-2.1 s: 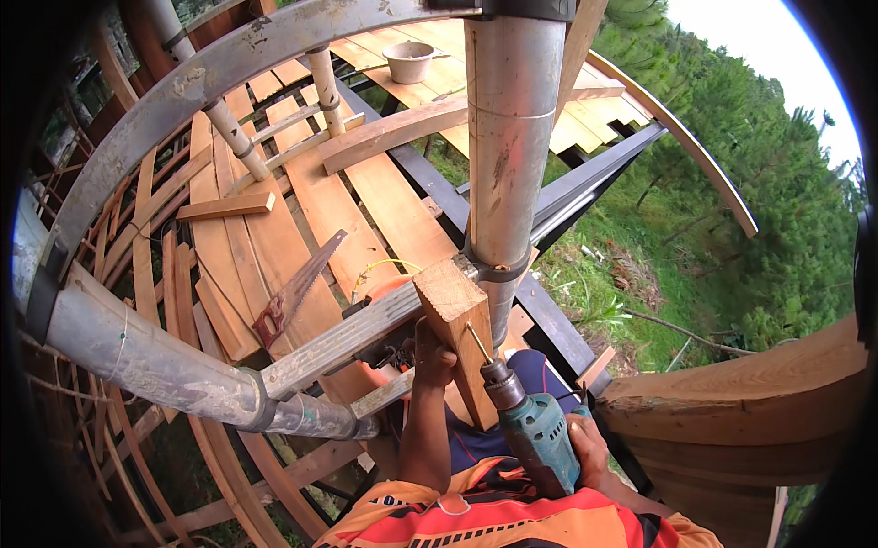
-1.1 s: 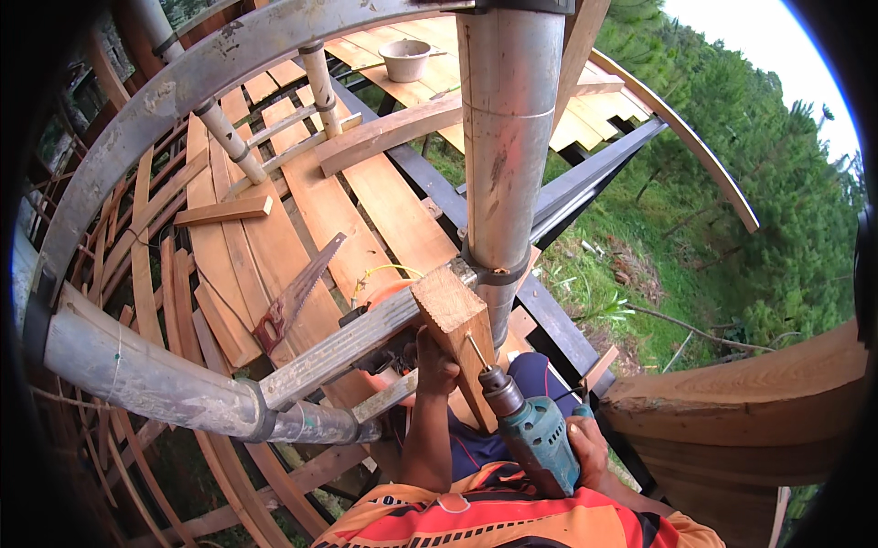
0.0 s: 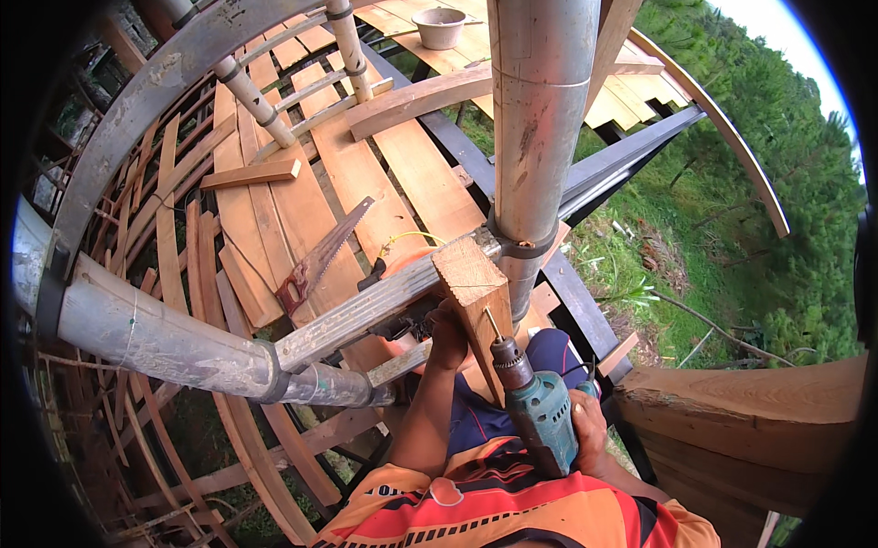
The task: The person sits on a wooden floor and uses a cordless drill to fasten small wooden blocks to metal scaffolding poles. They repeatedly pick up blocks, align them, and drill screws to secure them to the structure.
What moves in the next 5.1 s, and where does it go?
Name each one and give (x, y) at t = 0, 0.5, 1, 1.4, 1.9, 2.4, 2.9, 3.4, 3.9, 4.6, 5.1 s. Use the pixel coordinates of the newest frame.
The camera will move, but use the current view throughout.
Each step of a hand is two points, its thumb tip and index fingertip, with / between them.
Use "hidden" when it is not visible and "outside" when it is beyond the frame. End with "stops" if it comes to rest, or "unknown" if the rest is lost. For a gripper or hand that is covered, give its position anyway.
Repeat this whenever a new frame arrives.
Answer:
teal electric drill: (539, 412) (544, 410) (548, 406) (548, 405) (546, 399) (533, 391) (527, 390) (523, 394) (512, 428) (619, 361) (628, 375)
grooved wooden beam: (483, 318) (487, 317) (493, 317) (494, 320) (494, 320) (479, 313) (470, 304) (464, 294) (462, 323) (462, 325) (476, 329)
left hand: (434, 304)/(478, 294) (409, 299)/(458, 234) (420, 279)/(460, 249) (429, 279)/(463, 253) (436, 276)/(468, 256) (440, 273)/(469, 262) (445, 282)/(463, 255) (440, 260)/(463, 267) (437, 269)/(467, 277) (496, 331)/(464, 315) (438, 332)/(470, 286)
right hand: (553, 422)/(572, 403) (551, 427)/(574, 399) (552, 435)/(577, 399) (554, 429)/(580, 399) (549, 427)/(576, 396) (534, 433)/(568, 386) (521, 440)/(557, 386) (515, 443)/(550, 394) (529, 459)/(557, 419) (623, 417)/(616, 371) (630, 432)/(621, 388)

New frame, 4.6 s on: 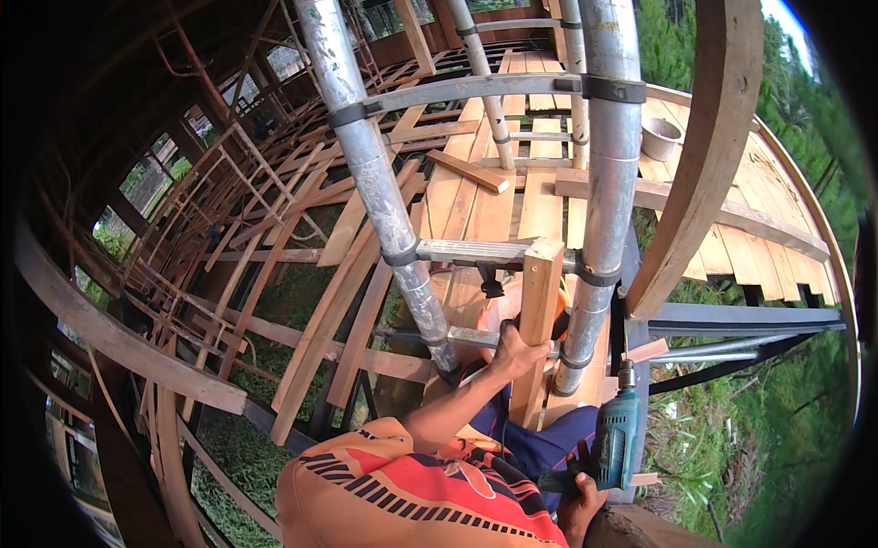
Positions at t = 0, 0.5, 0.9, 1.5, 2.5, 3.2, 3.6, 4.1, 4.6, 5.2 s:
teal electric drill: (616, 432) (613, 444) (595, 436) (577, 419) (543, 421) (548, 422) (539, 411) (538, 402) (540, 418) (540, 402)
grooved wooden beam: (535, 329) (541, 332) (544, 332) (544, 328) (557, 335) (562, 338) stops
left hand: (552, 346)/(542, 328) (515, 307)/(558, 307) (529, 290)/(553, 306) (538, 262)/(562, 297) (546, 281)/(575, 289) (558, 290)/(580, 294) (556, 300)/(579, 305) (554, 297)/(571, 298) (559, 312)/(570, 306) (558, 307)/(572, 307)
right hand: (583, 477)/(610, 444) (577, 491)/(602, 456) (560, 488)/(609, 446) (542, 467)/(604, 427) (504, 456)/(573, 429) (519, 454)/(571, 436) (524, 439)/(556, 417) (531, 430)/(555, 406) (530, 442)/(562, 418) (540, 427)/(558, 406)

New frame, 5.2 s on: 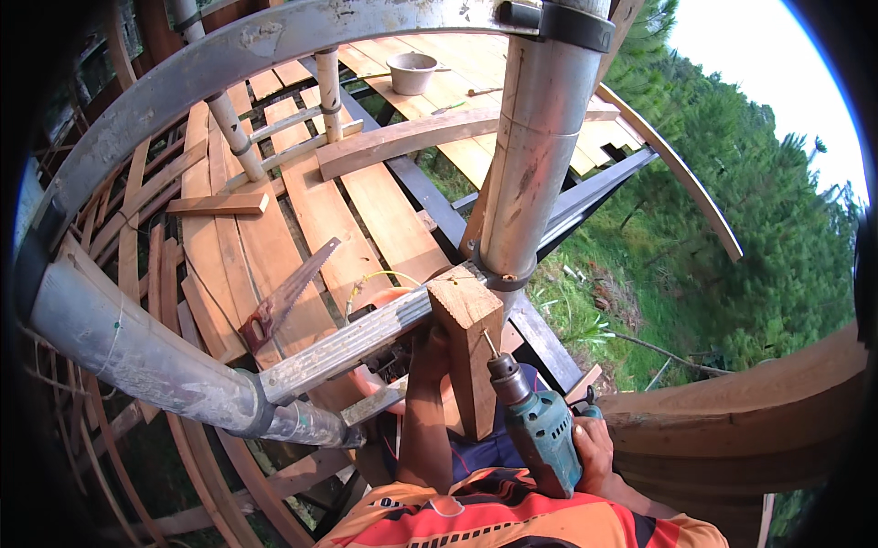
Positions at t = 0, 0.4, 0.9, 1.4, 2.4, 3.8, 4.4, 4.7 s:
teal electric drill: (540, 433) (541, 429) (532, 418) (546, 415) (504, 408) (508, 407) outside outside
grooved wooden beam: (471, 353) (472, 353) (461, 355) (470, 356) (457, 354) (581, 532) (581, 532) (511, 426)
left hand: (443, 322)/(446, 307) (446, 323)/(445, 304) (449, 321)/(446, 302) (452, 326)/(450, 298) (432, 316)/(434, 298) (443, 518)/(457, 419) outside unknown
right hand: (554, 447)/(575, 427) (548, 445)/(573, 420) (540, 450)/(560, 411) (549, 435)/(558, 413) (504, 464)/(526, 423) (535, 479)/(563, 454) (482, 521)/(489, 486) (433, 400)/(478, 339)

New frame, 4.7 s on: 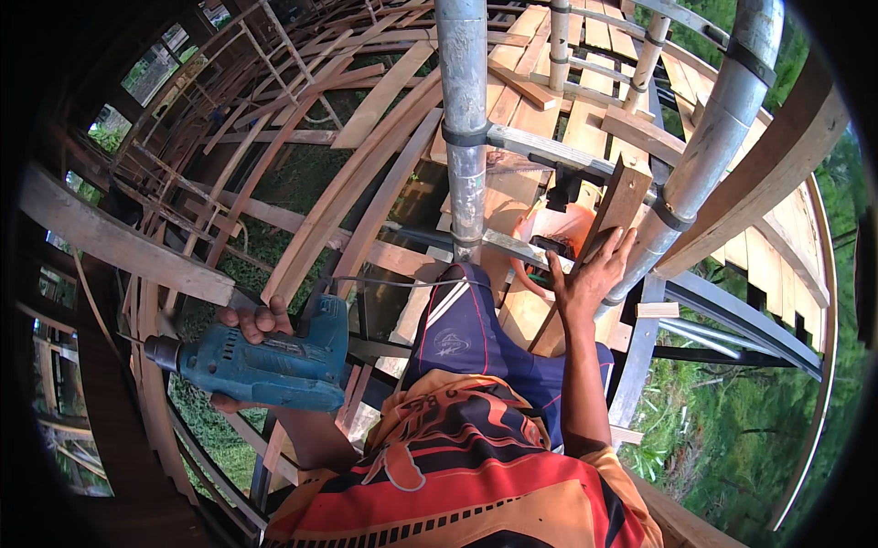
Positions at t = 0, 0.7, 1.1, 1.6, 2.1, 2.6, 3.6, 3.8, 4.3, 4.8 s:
teal electric drill: (261, 364) (146, 160) (345, 116) (502, 195) (510, 196) (517, 197) (496, 220) stops
grooved wooden beam: (598, 249) (631, 231) (616, 220) (641, 233) (603, 216) (588, 223) (622, 243) (625, 242) (623, 258) (652, 311)
left hand: (217, 417)/(225, 319) (124, 147)/(144, 103) (327, 84)/(332, 86) (555, 159)/(549, 159) (590, 212)/(586, 211) (542, 198)/(540, 200) (400, 135)/(404, 130) (437, 129)/(430, 112) (623, 204)/(621, 147) (677, 238)/(689, 219)
right hand: (555, 254)/(621, 227) (570, 259)/(611, 234) (575, 259)/(607, 234) (578, 258)/(607, 242) (582, 271)/(619, 259) (583, 272)/(622, 258) (550, 270)/(596, 232) (543, 271)/(583, 228) (545, 271)/(580, 222) (573, 325)/(644, 268)

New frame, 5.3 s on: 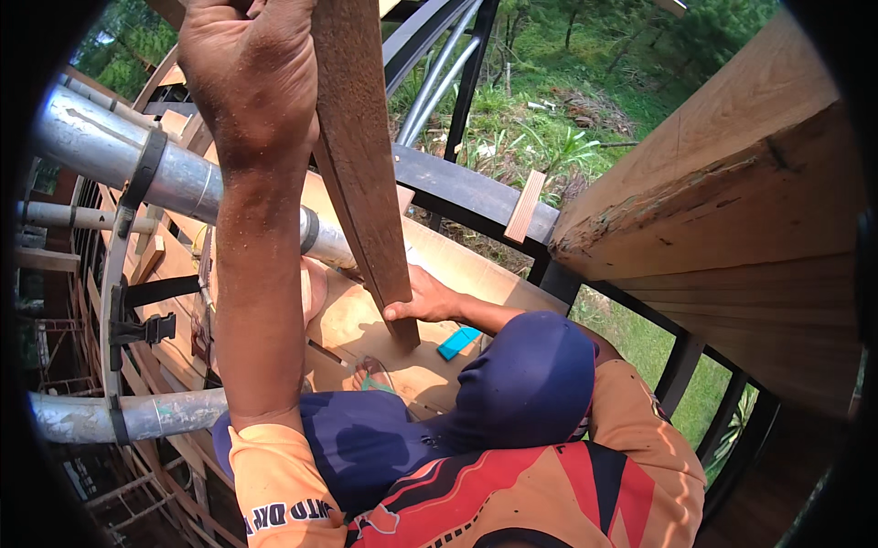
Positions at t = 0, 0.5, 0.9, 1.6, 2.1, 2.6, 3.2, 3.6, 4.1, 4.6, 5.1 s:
grooved wooden beam: (359, 171) (325, 145) (360, 172) (418, 171) (441, 179) (449, 170) (449, 176) (453, 176) (456, 179) (461, 182) (484, 194)
right hand: (385, 320)/(372, 253) (436, 248)/(449, 184) (461, 283)/(455, 251) (451, 218)/(482, 190) (444, 208)/(469, 175) (458, 200)/(475, 164) (501, 173)/(521, 158) (549, 232)/(557, 195) (547, 233)/(554, 202) stops

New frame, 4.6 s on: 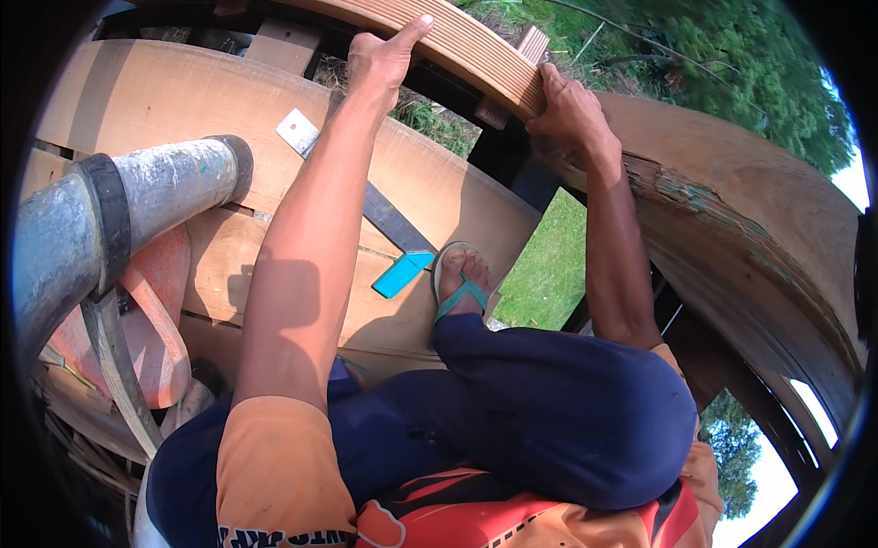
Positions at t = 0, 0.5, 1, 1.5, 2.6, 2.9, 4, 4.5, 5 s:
grooved wooden beam: (398, 16) (436, 40) (428, 34) (420, 25) (349, 2) (346, 0) (344, 1) (377, 38) hidden
left hand: (431, 24)/(412, 34) (426, 20)/(410, 25) (423, 20)/(407, 26) (421, 22)/(409, 26) outside/(345, 14) outside/(342, 15) outside/(335, 9) outside unknown
right hand: (534, 120)/(546, 82) (524, 114)/(542, 80) (517, 116)/(539, 78) (518, 118)/(536, 80) (514, 124)/(531, 84) (508, 125)/(528, 81) (506, 124)/(532, 83) (490, 296)/(504, 208) (369, 205)/(372, 183)

